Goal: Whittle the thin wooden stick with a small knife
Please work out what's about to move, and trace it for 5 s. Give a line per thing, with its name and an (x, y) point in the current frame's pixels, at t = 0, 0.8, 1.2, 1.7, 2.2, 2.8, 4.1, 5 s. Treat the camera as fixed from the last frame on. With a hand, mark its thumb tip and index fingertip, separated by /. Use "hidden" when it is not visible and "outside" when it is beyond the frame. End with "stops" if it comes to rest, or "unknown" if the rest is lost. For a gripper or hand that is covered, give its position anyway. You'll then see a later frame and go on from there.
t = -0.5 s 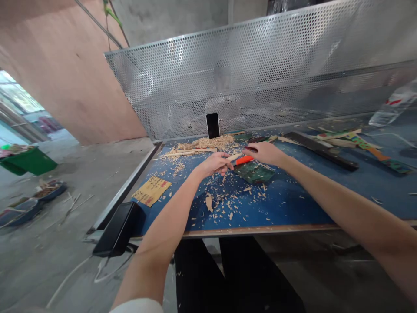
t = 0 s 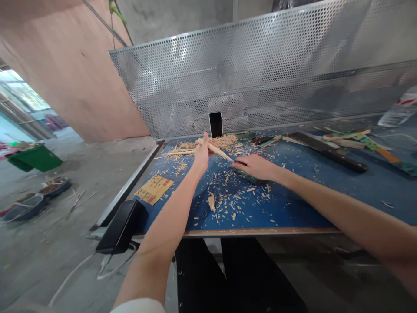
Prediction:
thin tapered wooden stick: (215, 150) (219, 167) (218, 169) (215, 166) (218, 167) (216, 165) stops
small dark-handled carving knife: (240, 163) (234, 167) (231, 168) (235, 179) (231, 168) (229, 165) stops
left hand: (207, 130)/(213, 144) (219, 128)/(219, 145) (221, 131)/(215, 146) (218, 133)/(210, 146) (218, 134)/(212, 146) (216, 131)/(209, 144) (215, 127)/(210, 145) (211, 126)/(209, 145)
right hand: (232, 165)/(239, 170) (229, 168)/(229, 171) (226, 169)/(225, 173) (231, 174)/(233, 180) (227, 167)/(227, 172) (225, 166)/(225, 168) stops

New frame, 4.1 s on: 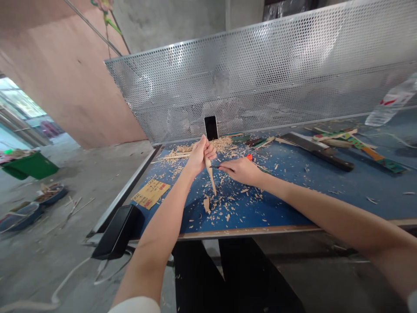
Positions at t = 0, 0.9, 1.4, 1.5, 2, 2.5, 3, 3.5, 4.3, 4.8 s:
small dark-handled carving knife: (225, 169) (223, 167) (224, 170) (224, 169) (221, 167) (223, 180) (222, 170) (222, 172) stops
right hand: (220, 168)/(219, 171) (220, 168)/(218, 170) (218, 170)/(219, 174) (219, 172)/(220, 175) (218, 168)/(218, 169) (221, 177)/(223, 180) (218, 170)/(218, 171) (218, 172)/(219, 171) (219, 172)/(221, 176) (220, 175)/(222, 175)

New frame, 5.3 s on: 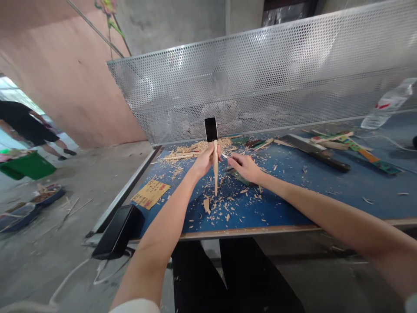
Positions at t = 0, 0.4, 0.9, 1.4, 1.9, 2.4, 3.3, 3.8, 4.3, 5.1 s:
thin tapered wooden stick: (216, 166) (220, 168) (231, 155) (224, 155) (226, 159) (226, 159) (230, 161) stops
small dark-handled carving knife: (231, 159) (232, 160) (242, 154) (234, 156) (236, 157) (238, 155) (243, 152) (247, 149) (249, 148) (250, 148)
left hand: (216, 142)/(218, 152) (228, 146)/(236, 153) (239, 157)/(236, 162) (231, 152)/(230, 159) (234, 155)/(229, 161) (235, 159)/(229, 163) (239, 159)/(230, 165) (239, 160)/(233, 165) unknown
right hand: (228, 159)/(232, 168) (221, 165)/(225, 167) (231, 152)/(235, 153) (233, 158)/(234, 163) (236, 160)/(235, 161) unknown

